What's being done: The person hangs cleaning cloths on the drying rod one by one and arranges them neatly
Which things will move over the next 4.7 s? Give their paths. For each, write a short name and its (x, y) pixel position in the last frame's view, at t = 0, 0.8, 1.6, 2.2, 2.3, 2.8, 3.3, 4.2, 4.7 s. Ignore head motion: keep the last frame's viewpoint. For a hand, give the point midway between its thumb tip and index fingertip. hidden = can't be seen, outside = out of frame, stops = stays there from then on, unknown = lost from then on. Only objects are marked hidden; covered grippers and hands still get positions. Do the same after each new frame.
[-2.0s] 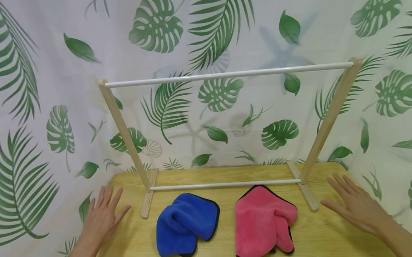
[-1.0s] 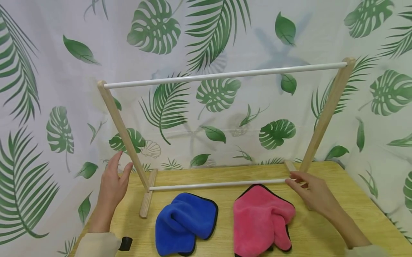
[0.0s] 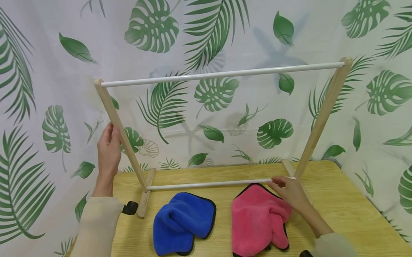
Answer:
pink cleaning cloth: (259, 221) (259, 221) (258, 221) (258, 219) (259, 218) (260, 215) (264, 210) (270, 161) (272, 119)
left hand: (130, 123) (134, 115) stops
right hand: (270, 177) (268, 183) (266, 189) (266, 185) (265, 183) (264, 172) (263, 162) (272, 111) (277, 69)

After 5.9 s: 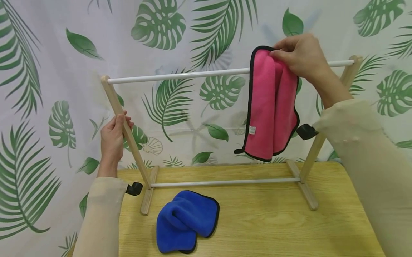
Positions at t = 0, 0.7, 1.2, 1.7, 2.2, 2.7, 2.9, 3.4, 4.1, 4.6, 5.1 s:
pink cleaning cloth: (272, 104) (271, 105) (271, 105) (271, 106) (271, 106) (272, 106) (271, 107) (268, 108) (246, 109) (225, 99) (221, 95)
left hand: (139, 114) (129, 112) (175, 112) (226, 120) (246, 122) (256, 130) (259, 135) (246, 139) (196, 107) (179, 66) (178, 52)
right hand: (273, 58) (269, 62) (270, 63) (270, 63) (270, 63) (270, 63) (270, 63) (269, 63) (270, 63) stops

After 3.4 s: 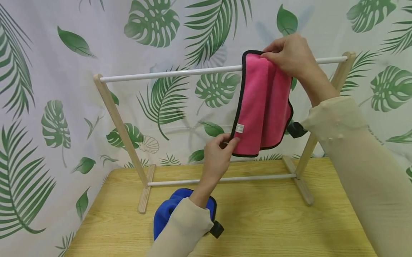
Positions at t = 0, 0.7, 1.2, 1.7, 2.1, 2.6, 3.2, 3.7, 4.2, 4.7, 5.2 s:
pink cleaning cloth: (263, 105) (241, 107) (220, 97) (216, 93) (217, 96) (219, 103) (217, 101) (215, 99) (216, 100) (212, 98) (215, 96)
left hand: (242, 136) (191, 105) (173, 64) (172, 49) (175, 62) (177, 69) (177, 80) (175, 71) (176, 80) (173, 75) (172, 74)
right hand: (264, 60) (265, 61) (266, 62) (265, 63) (265, 64) (267, 62) (266, 64) (266, 65) (266, 66) (267, 73) (268, 64)

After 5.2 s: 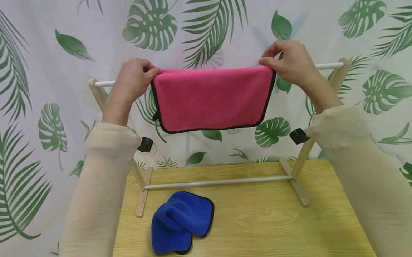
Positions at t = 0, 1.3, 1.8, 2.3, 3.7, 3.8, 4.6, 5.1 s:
left hand: (170, 77) (170, 76) (171, 79) (173, 81) (173, 85) stops
right hand: (263, 68) (262, 72) (263, 77) (263, 72) (264, 80) (265, 79) (318, 69) (325, 66)

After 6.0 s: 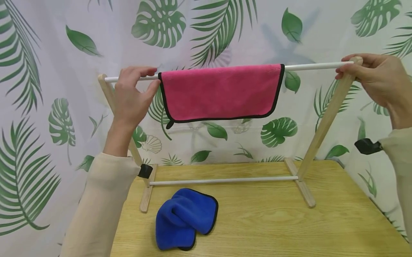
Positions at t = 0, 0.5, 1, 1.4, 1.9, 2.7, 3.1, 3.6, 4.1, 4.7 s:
pink cleaning cloth: (221, 93) (221, 93) (219, 93) (216, 95) (189, 96) (165, 98) stops
left hand: (168, 79) (172, 91) (178, 90) (173, 89) (149, 88) (126, 90) (122, 91) (123, 92) (122, 95) (130, 109)

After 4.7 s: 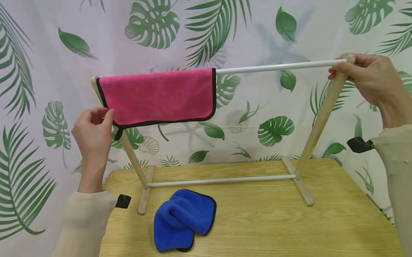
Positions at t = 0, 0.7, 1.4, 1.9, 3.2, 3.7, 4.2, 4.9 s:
blue cleaning cloth: (183, 220) (183, 220) (183, 220) (183, 220) (192, 223) (191, 224) (200, 217) (244, 189)
left hand: (125, 110) (157, 157) (185, 188) (208, 195) (218, 195) (218, 196) (225, 184) (246, 144)

